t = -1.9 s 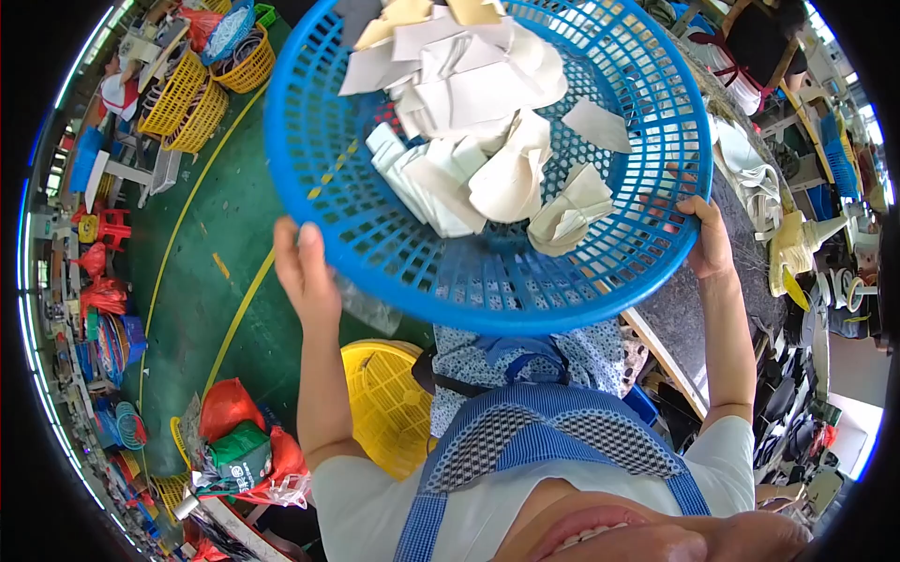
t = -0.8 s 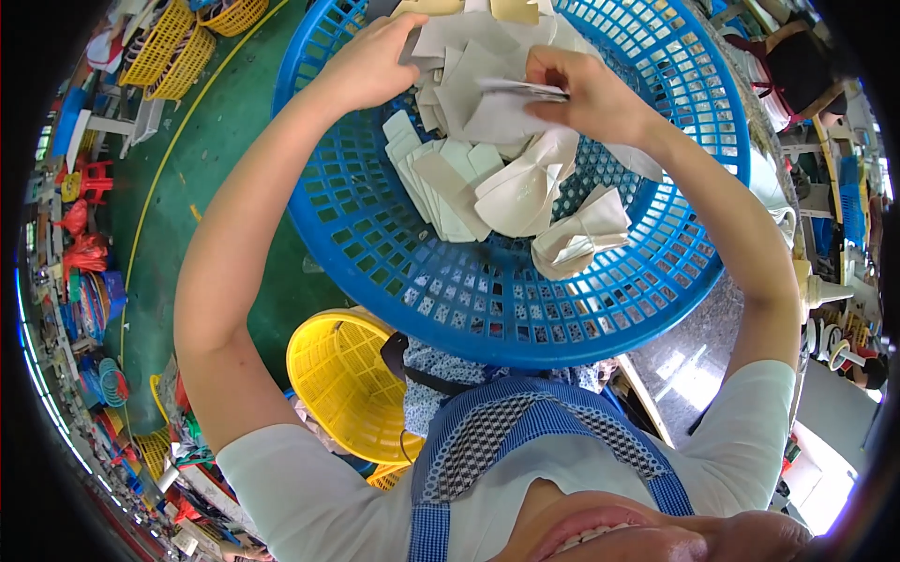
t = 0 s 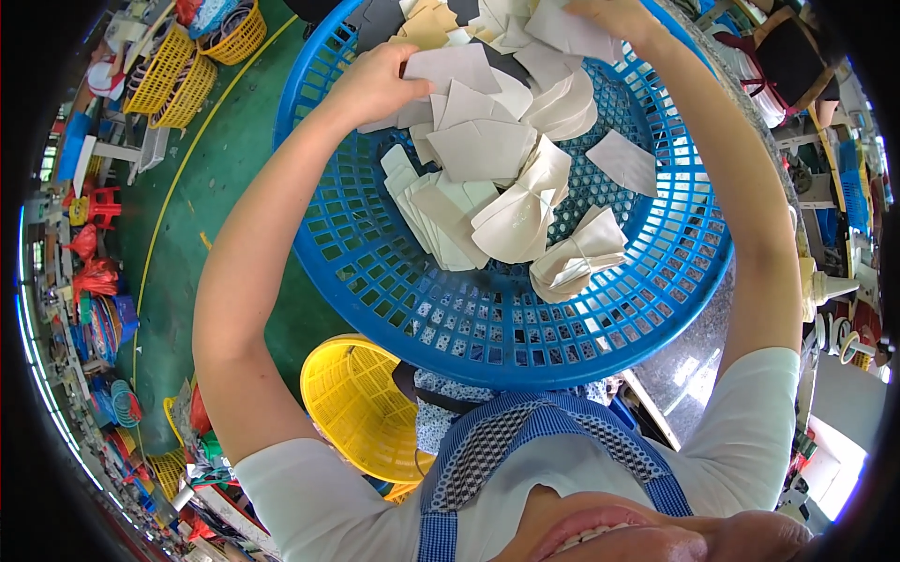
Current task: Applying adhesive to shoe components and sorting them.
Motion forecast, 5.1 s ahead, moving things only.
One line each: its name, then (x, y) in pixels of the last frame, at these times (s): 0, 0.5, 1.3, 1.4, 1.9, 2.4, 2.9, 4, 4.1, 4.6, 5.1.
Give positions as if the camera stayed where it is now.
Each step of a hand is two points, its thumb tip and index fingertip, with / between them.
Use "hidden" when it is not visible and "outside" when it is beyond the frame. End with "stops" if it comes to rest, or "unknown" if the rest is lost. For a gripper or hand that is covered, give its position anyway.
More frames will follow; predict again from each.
stack of angular grey fabric pieces: (471, 87) (450, 86) (490, 136) (490, 145) (483, 154) (419, 101) (468, 90) (364, 115) (368, 112) (420, 118) (278, 186)
left hand: (433, 93)/(428, 78) (418, 69)/(431, 60) (447, 164)/(428, 132) (444, 168)/(427, 132) (476, 188)/(466, 137) (405, 122)/(396, 101) (455, 97)/(451, 68) (358, 123)/(357, 105) (362, 118)/(361, 99) (339, 28)/(405, 25) (264, 144)/(282, 125)
right hand: (583, 15)/(566, 9) (470, 47)/(441, 32) (502, 134)/(488, 90) (499, 145)/(483, 102) (494, 188)/(463, 107) (589, 25)/(586, 19) (689, 18)/outside (528, 45)/(544, 24) (547, 29)/(553, 24) outside/(465, 2) (487, 142)/(497, 115)

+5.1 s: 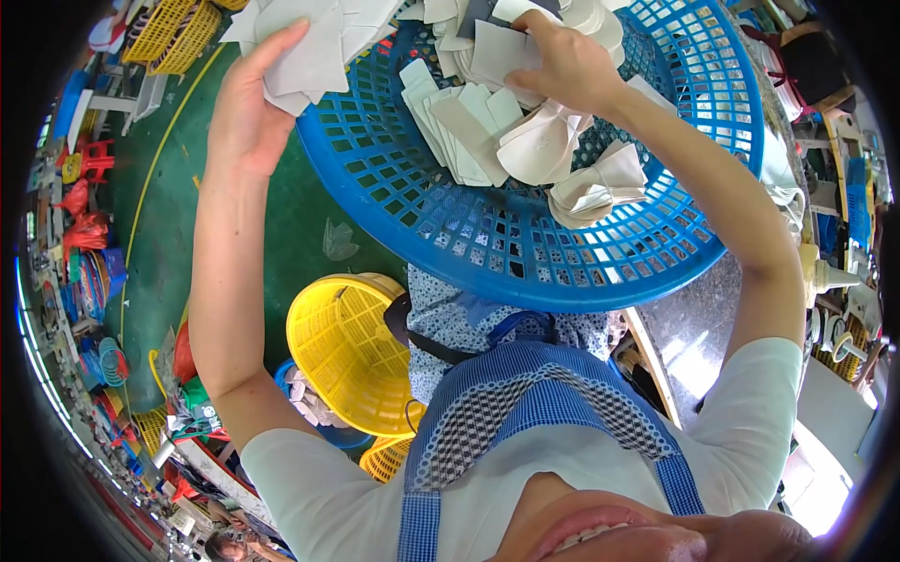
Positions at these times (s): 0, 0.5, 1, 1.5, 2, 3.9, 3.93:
stack of angular grey fabric pieces: (309, 39) (395, 13) (230, 97) (236, 201) (243, 225) (172, 157) (159, 146)
bunch of black, tan and white pieces: (492, 11) (492, 11) outside outside outside (643, 22) (680, 47)
left hand: (292, 25)/(309, 19) outside (212, 126)/(220, 103) (229, 219)/(233, 205) (242, 239)/(244, 224) (174, 192)/(182, 169) (170, 182)/(178, 156)
right hand: (517, 64)/(528, 41) outside (524, 24)/outside outside outside outside (759, 15)/outside

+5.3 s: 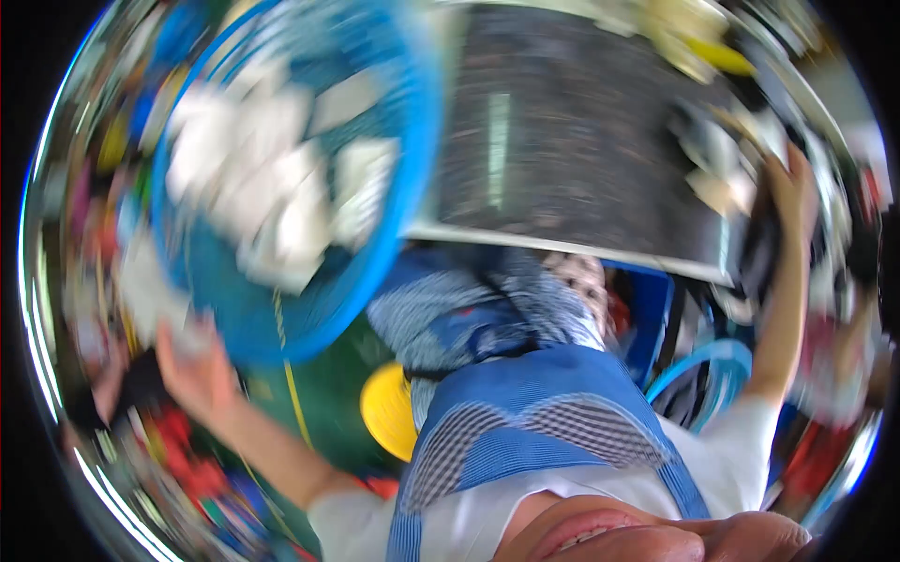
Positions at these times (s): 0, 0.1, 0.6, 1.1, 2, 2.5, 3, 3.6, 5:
stack of angular grey fabric pieces: (152, 288) (168, 286) (204, 376) (213, 364) (229, 389) (237, 385) (237, 382) (230, 382) (170, 299)
bunch of small white pieces: hidden hidden (216, 169) (240, 195) (222, 190) (263, 228) (274, 123) (306, 69) hidden
left hand: (163, 328)/(166, 301) (174, 323)/(173, 301) (205, 392)/(204, 379) (214, 382)/(216, 372) (232, 405)/(234, 394) (240, 400)/(242, 389) (239, 398)/(240, 388) (233, 398)/(233, 386) (174, 332)/(173, 312)
right hand: (766, 151)/(771, 149) (795, 133)/(797, 117) (221, 174)/(213, 152) (225, 190)/(229, 181) (204, 185)/(207, 174) (252, 222)/(245, 215) (268, 119)/(279, 106) (286, 63)/(290, 61) (410, 35)/(403, 31)

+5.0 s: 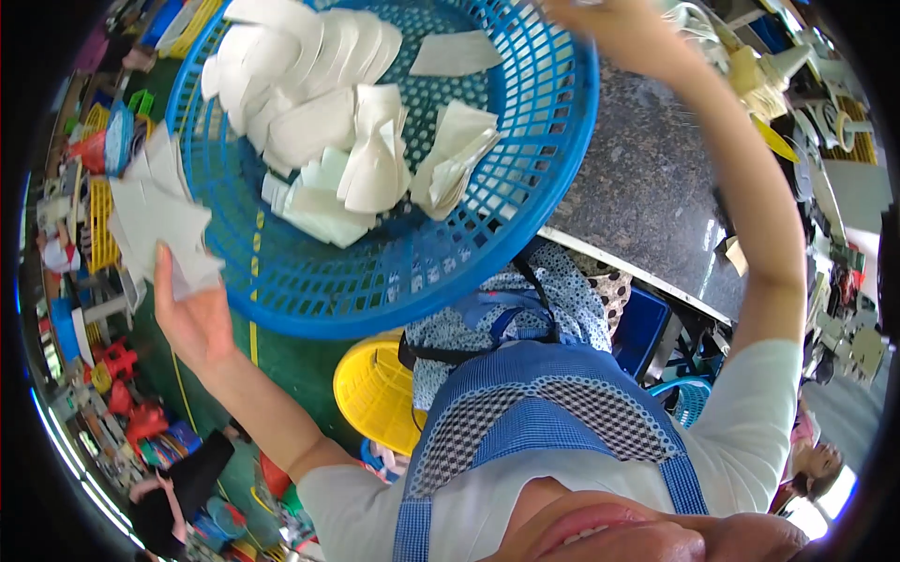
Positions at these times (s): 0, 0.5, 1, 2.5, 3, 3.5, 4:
stack of angular grey fabric pieces: (162, 218) (155, 261) (172, 234) (207, 279) (206, 259) stops
stack of white U-shaped shoe uppers: (295, 59) (295, 59) (295, 59) (307, 57) (296, 63) outside (317, 52)
single grey fabric piece: (456, 55) (484, 37) (531, 12) (214, 285) (218, 258) stops
left hand: (159, 262)/(161, 236) (153, 283)/(159, 261) (176, 246)/(174, 222) (203, 308)/(195, 288) (210, 282)/(197, 275) unknown
right hand: (572, 13)/(557, 5) (433, 69)/(432, 46) (543, 3)/outside (335, 16)/(368, 29) (311, 44)/(328, 42) outside (350, 28)/(364, 32)

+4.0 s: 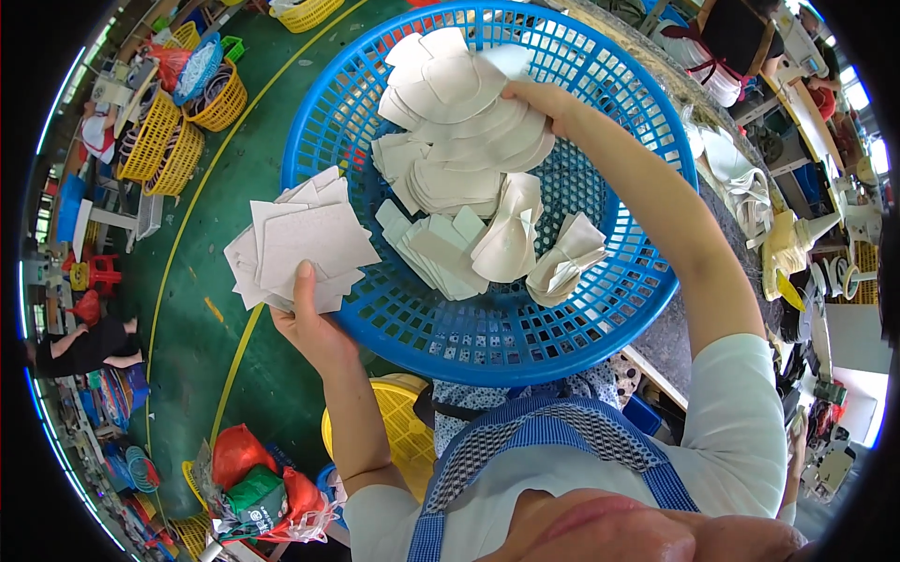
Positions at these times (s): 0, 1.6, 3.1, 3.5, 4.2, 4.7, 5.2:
large blue plastic basket: (489, 192) (489, 192) (480, 180) (474, 169) (712, 69) (662, 85) (458, 117)
stack of angular grey fabric pieces: (300, 242) (278, 192) (580, 186) (522, 80) (405, 67) (475, 85) hidden
stack of white U-shaped shoe uppers: (467, 101) hidden (721, 224) stops
left hand: (302, 265)/(288, 252) (280, 211)/(259, 202) (576, 189)/(576, 158) (517, 96)/(499, 51) (409, 80)/(396, 60) (461, 110)/(451, 72) (262, 173)/(286, 147)

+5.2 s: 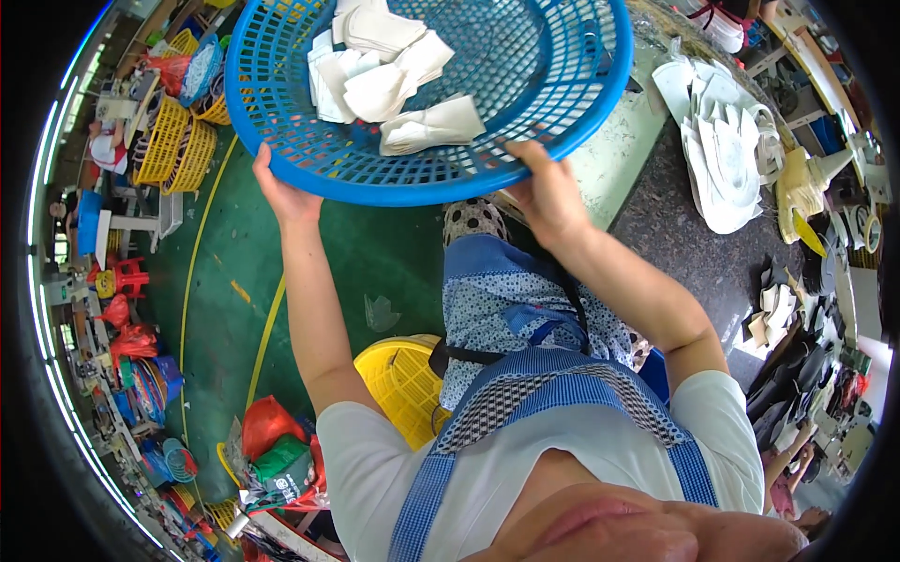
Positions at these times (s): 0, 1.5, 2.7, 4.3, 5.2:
large blue plastic basket: (429, 70) (492, 37) stops
stack of white U-shaped shoe uppers: (714, 140) (732, 217) (691, 192) (695, 204) (693, 205)
yellow glue brush: (809, 233) (809, 233) (809, 233) (728, 171) (743, 162)
left hand: (255, 146)/(277, 123) (664, 211)/(696, 171) (635, 234)/(663, 231) (645, 234)/(686, 239) (655, 225)/(683, 223)
right hand: (513, 140)/(509, 134) (754, 300)/(744, 290) (705, 174)/(715, 136) (717, 177)/(726, 179) (743, 160)/(745, 158)

